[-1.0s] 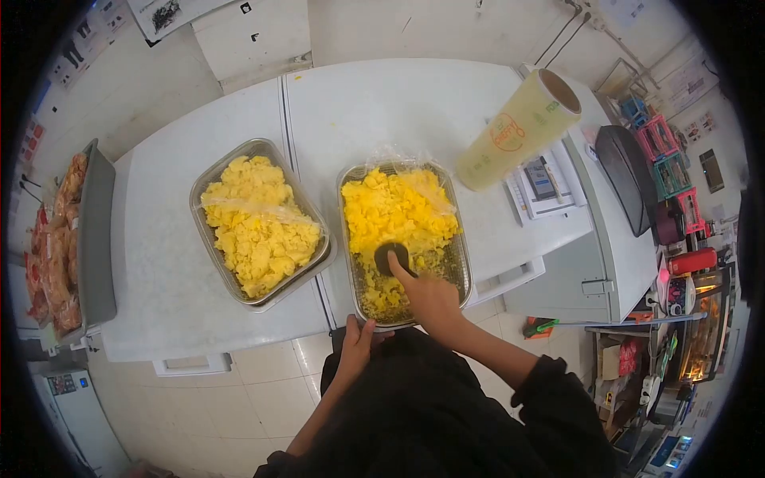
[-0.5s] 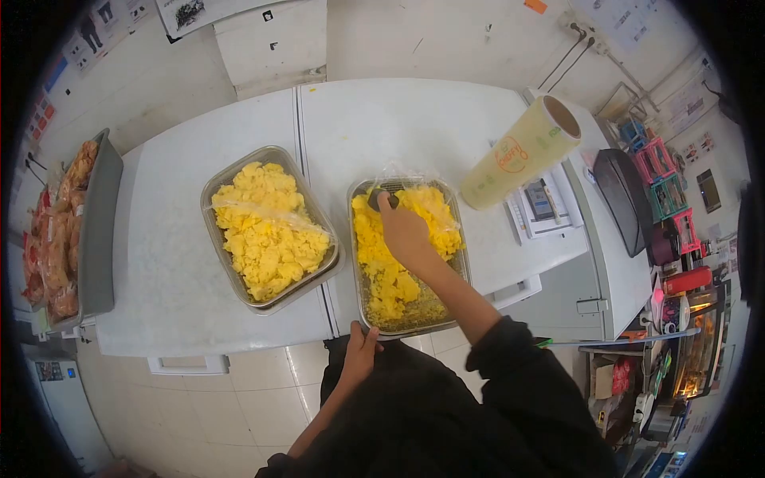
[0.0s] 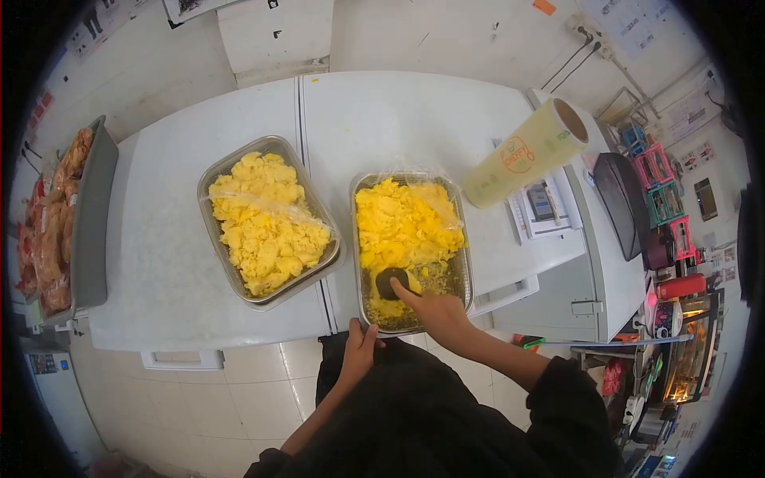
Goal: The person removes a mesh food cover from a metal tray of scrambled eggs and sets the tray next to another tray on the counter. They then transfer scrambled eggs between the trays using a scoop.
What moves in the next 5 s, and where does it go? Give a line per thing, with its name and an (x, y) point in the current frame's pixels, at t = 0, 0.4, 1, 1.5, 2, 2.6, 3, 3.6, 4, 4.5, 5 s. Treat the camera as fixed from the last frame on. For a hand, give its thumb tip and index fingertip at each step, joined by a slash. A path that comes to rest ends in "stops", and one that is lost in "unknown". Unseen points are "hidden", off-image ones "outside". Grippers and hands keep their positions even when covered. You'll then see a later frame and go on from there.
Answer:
black scoop: (392, 283) (383, 188) (388, 283) (407, 273) (408, 277) (444, 187) (451, 228) (446, 293) (447, 296) (436, 216) (445, 210)
clear plastic wrap cover: (433, 206) (433, 206) (433, 206) (433, 206) (433, 206) (433, 206) (433, 206) (433, 206) (453, 238) (448, 155) (432, 168)
left hand: (374, 325)/(369, 330) (373, 322)/(365, 331) (368, 320)/(365, 326) (366, 319)/(366, 324) (366, 318)/(365, 325) (369, 315)/(366, 316) (363, 318)/(362, 318) (362, 320)/(354, 332) (429, 226)/(441, 221) (442, 131)/(444, 127) (366, 318)/(361, 326)
right hand: (425, 304)/(398, 274) (396, 207)/(400, 181) (420, 305)/(392, 283) (426, 300)/(415, 271) (419, 299)/(415, 271) (456, 203)/(453, 186) (453, 256)/(455, 230) (457, 321)/(456, 292) (456, 318)/(460, 294) (440, 243)/(441, 218) (448, 231)/(450, 207)

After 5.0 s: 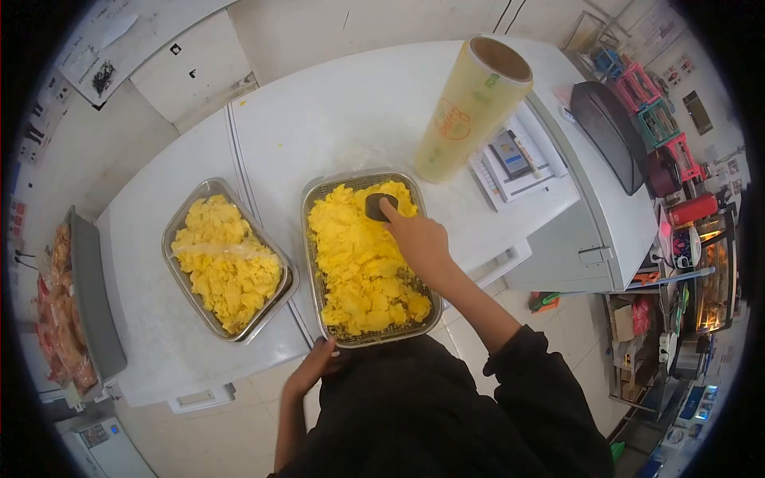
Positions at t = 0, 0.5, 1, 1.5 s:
black scoop: (381, 207) (399, 286) (409, 283) (378, 240)
right hand: (390, 229)/(387, 201) (417, 308)/(409, 280) (417, 311)/(419, 281) (391, 271)/(381, 236)

